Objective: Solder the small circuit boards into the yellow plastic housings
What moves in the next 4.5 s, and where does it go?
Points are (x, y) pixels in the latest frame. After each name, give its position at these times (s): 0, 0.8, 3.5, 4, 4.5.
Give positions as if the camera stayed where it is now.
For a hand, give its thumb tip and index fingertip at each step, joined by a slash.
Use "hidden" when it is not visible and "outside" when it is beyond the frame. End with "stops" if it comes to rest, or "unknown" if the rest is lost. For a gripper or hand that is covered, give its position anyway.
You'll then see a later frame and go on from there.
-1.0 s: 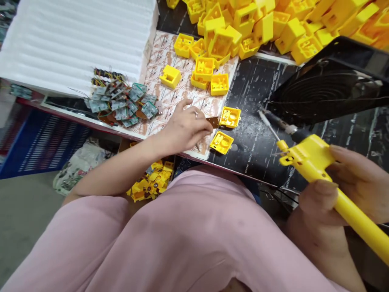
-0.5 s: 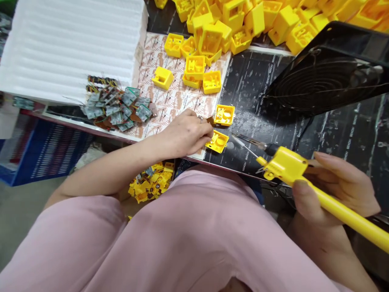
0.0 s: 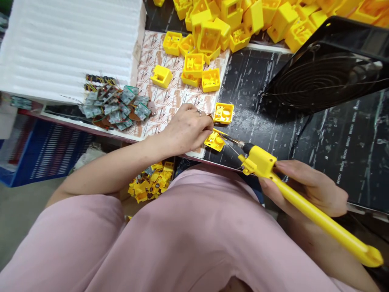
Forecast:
yellow soldering gun: (281, 185) (286, 185) (302, 168) (321, 163) (291, 154)
yellow plastic housing: (211, 80) (211, 80) (215, 84) (220, 146) (213, 140)
left hand: (209, 130)/(207, 132) (212, 128)/(206, 132) (225, 108)/(225, 84) (210, 140)/(234, 134) (166, 124)/(166, 112)
right hand: (259, 177)/(275, 166) (266, 173)/(277, 178) (273, 161)/(304, 147) (278, 172)/(341, 153) unknown

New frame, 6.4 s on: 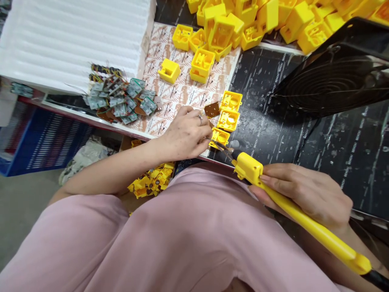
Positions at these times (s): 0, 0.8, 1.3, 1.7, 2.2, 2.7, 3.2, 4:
yellow soldering gun: (280, 199) (284, 201) (282, 198) (299, 187) (318, 143) (311, 155) (289, 183) (291, 188)
left hand: (209, 136)/(205, 138) (210, 137)/(204, 138) (210, 137)/(204, 139) (209, 137)/(204, 138) (209, 137)/(205, 137) (209, 131)/(208, 133) (212, 127)/(209, 132) (213, 128)/(208, 130)
right hand: (255, 185)/(262, 186) (258, 187)/(265, 187) (252, 183)/(263, 182) (274, 183)/(288, 167) outside/(307, 133) (330, 149)/(305, 130) (265, 172)/(283, 159) (272, 180)/(278, 178)

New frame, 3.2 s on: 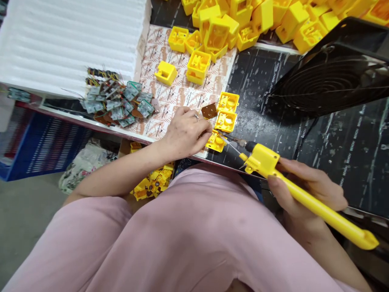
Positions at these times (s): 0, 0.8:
right hand: (262, 172)/(279, 160) (270, 181)/(275, 179)

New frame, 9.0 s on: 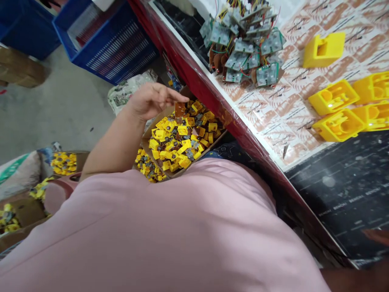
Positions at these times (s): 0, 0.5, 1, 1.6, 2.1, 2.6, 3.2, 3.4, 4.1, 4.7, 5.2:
yellow soldering gun: hidden hidden (353, 165) outside outside outside outside outside outside outside outside
yellow plastic housing: (338, 126) (340, 127) (341, 129) (328, 169) (318, 168) stops
small circuit board with wires: (180, 109) (205, 115) (265, 108) hidden hidden hidden hidden hidden (296, 146) (293, 151) (295, 158)
left hand: (171, 95)/(163, 101) (214, 97)/(208, 106) (293, 106)/(309, 92) (304, 152)/(300, 154) (316, 156)/(306, 156) (316, 159)/(305, 160) (315, 160)/(305, 159) (315, 161)/(306, 160) (303, 148)/(303, 135) (289, 159)/(299, 152) (296, 170)/(283, 163)

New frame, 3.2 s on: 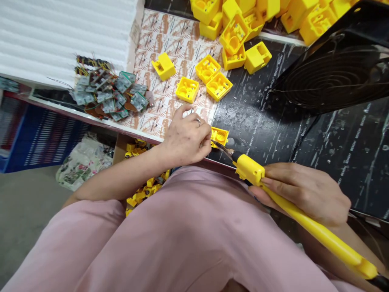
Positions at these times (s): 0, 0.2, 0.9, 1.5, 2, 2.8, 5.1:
yellow soldering gun: (281, 200) (284, 203) (296, 172) (255, 136) (246, 137) (224, 148) (247, 197)
yellow plastic housing: (219, 137) (219, 137) (219, 137) (219, 137) (217, 138) (206, 134) (206, 138)
small circuit board with wires: hidden hidden (192, 135) (187, 141) (190, 145) (195, 152) hidden
left hand: (206, 137)/(205, 138) (206, 137)/(205, 139) (192, 135)/(192, 124) (189, 148)/(190, 140) (199, 152)/(195, 151) (196, 143)/(198, 143) (201, 127)/(197, 128)
right hand: (251, 185)/(260, 186) (258, 191)/(265, 189) (266, 176)/(294, 150) (224, 152)/(229, 138) (218, 154)/(223, 138) (203, 153)/(204, 143) (230, 183)/(236, 186)

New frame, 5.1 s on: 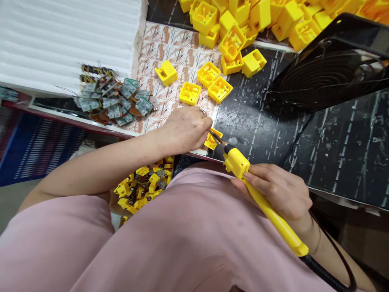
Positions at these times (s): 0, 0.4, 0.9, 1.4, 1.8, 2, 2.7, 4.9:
yellow soldering gun: (255, 191) (280, 184) (298, 169) (292, 112) (254, 96) (262, 119) (249, 124) (310, 142)
yellow plastic housing: (190, 94) (190, 94) (190, 94) (190, 94) (203, 117) (215, 133) (199, 130) (199, 130)
yellow plastic housing: (219, 89) (219, 89) (219, 89) (219, 89) (232, 104) (234, 130) (231, 134) (235, 133)
left hand: (205, 128)/(200, 130) (204, 128)/(198, 129) (205, 119)/(199, 122) (172, 157)/(183, 139) (205, 121)/(211, 108) (206, 143)/(214, 148) (149, 109)/(151, 102) (194, 123)/(196, 125)
right hand: (238, 180)/(244, 181) (258, 175)/(266, 173) (278, 183)/(304, 139) (257, 127)/(254, 116) (228, 114)/(233, 99) (239, 136)/(246, 118) (226, 146)/(229, 127) (376, 143)/(305, 124)

